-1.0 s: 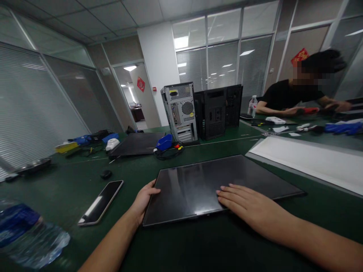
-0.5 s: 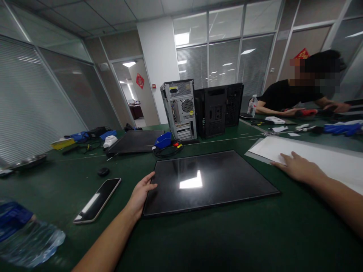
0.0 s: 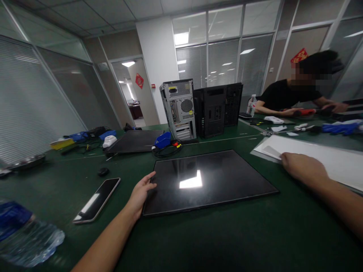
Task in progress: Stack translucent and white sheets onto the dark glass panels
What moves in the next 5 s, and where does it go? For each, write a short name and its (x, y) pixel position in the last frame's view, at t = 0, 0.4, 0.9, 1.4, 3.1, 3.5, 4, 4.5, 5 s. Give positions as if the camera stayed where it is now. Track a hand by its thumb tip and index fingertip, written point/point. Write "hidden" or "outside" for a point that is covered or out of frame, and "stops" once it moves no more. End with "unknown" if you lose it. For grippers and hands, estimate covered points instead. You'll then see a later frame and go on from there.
matte translucent sheet: (318, 159) (251, 163) (231, 173) (202, 179) (183, 183) (183, 183) hidden hidden hidden
glossy translucent sheet: hidden (315, 159) (315, 159) (315, 159) (257, 178) (225, 185) (206, 182) (201, 181) (201, 180)
right hand: (279, 158)/(281, 158) (253, 164)/(253, 158) (249, 169)/(250, 159) (247, 175)/(242, 169) (262, 162)/(265, 161) (256, 166)/(254, 160) (246, 174)/(244, 162) (246, 177)/(242, 173) (245, 176)/(240, 173)

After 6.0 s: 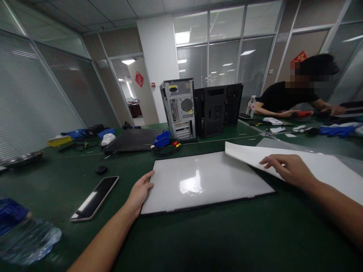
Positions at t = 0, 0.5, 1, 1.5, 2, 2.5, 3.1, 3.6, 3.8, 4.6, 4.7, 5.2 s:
white sheet: (289, 164) (251, 170) (203, 179) stops
clear glossy film sheet: (278, 144) (278, 144) (278, 144) (278, 144) (311, 163) (278, 167) (240, 173) (203, 180) stops
right hand: (266, 158)/(262, 160) (254, 167)/(251, 162) (252, 169)/(251, 162) (256, 167)/(255, 157) (276, 163)/(281, 159) (251, 167)/(249, 157) (259, 167)/(262, 164) (247, 174)/(242, 166) (246, 176)/(240, 166) (245, 181)/(237, 166) (245, 181)/(237, 165) (243, 185)/(234, 168)

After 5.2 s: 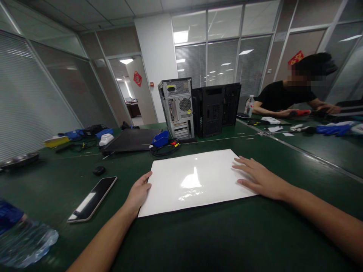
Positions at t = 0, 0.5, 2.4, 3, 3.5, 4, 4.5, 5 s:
glossy translucent sheet: hidden hidden hidden hidden (317, 160) (317, 160) (311, 160) (254, 171)
left hand: (153, 186)/(153, 172) (154, 185)/(153, 171) (151, 173)/(158, 171) (151, 173)/(158, 170) (160, 177)/(167, 174) (151, 182)/(148, 167) (150, 179)/(154, 167) (151, 178)/(155, 169)
right hand: (241, 184)/(232, 167) (232, 203)/(218, 181) unknown

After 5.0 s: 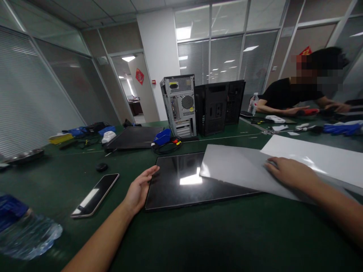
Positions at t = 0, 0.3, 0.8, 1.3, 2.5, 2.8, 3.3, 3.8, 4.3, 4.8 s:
glossy translucent sheet: (258, 170) (238, 172) (224, 172) (208, 175) (204, 177) stops
white sheet: (320, 158) (320, 158) (320, 158) (320, 158) (320, 158) (326, 161) (313, 163) (250, 170) (232, 176) (205, 182)
left hand: (153, 176)/(157, 166) (154, 177)/(156, 165) (154, 177)/(157, 166) (158, 182)/(158, 166) (156, 185)/(155, 165) (156, 185)/(156, 166) (157, 183)/(158, 168) stops
right hand: (266, 163)/(268, 161) (259, 164)/(257, 157) (256, 171)/(252, 159) (252, 182)/(242, 165) (254, 170)/(249, 154) (282, 160)/(286, 151) (269, 161)/(269, 158) (247, 173)/(244, 165) (254, 169)/(253, 165) (250, 175)/(243, 169)

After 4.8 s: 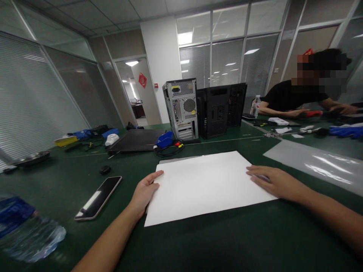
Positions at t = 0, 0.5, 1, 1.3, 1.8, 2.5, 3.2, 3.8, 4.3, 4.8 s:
clear glossy film sheet: (319, 162) (319, 162) (319, 162) (321, 165) (297, 163) (254, 173) (219, 177) (206, 180) stops
matte translucent sheet: hidden hidden hidden hidden (325, 160) (325, 160) (325, 160) (325, 160) (325, 164) (325, 168)
right hand: (253, 179)/(246, 172) (252, 179)/(246, 171) (271, 167)/(268, 157) (286, 164)/(289, 164) (264, 165)/(261, 153) (259, 171)/(259, 166) (257, 169)/(253, 164) (250, 181)/(242, 173) (285, 164)/(296, 162) (285, 161)/(288, 157)

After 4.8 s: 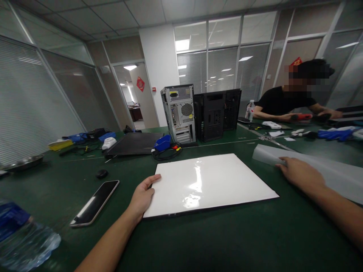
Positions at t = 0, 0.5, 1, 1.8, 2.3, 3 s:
matte translucent sheet: (312, 169) (262, 171) (257, 177) (204, 182) (205, 181) (207, 183)
left hand: (155, 192)/(161, 177) (156, 192)/(162, 177) (156, 192)/(161, 177) (156, 190)/(155, 172) (156, 190)/(154, 173) (161, 186)/(161, 176)
right hand: (278, 164)/(281, 160) (237, 189)/(231, 177) (267, 168)/(274, 172) (249, 177)/(245, 169) (249, 177)/(244, 169) (248, 192)/(237, 181)

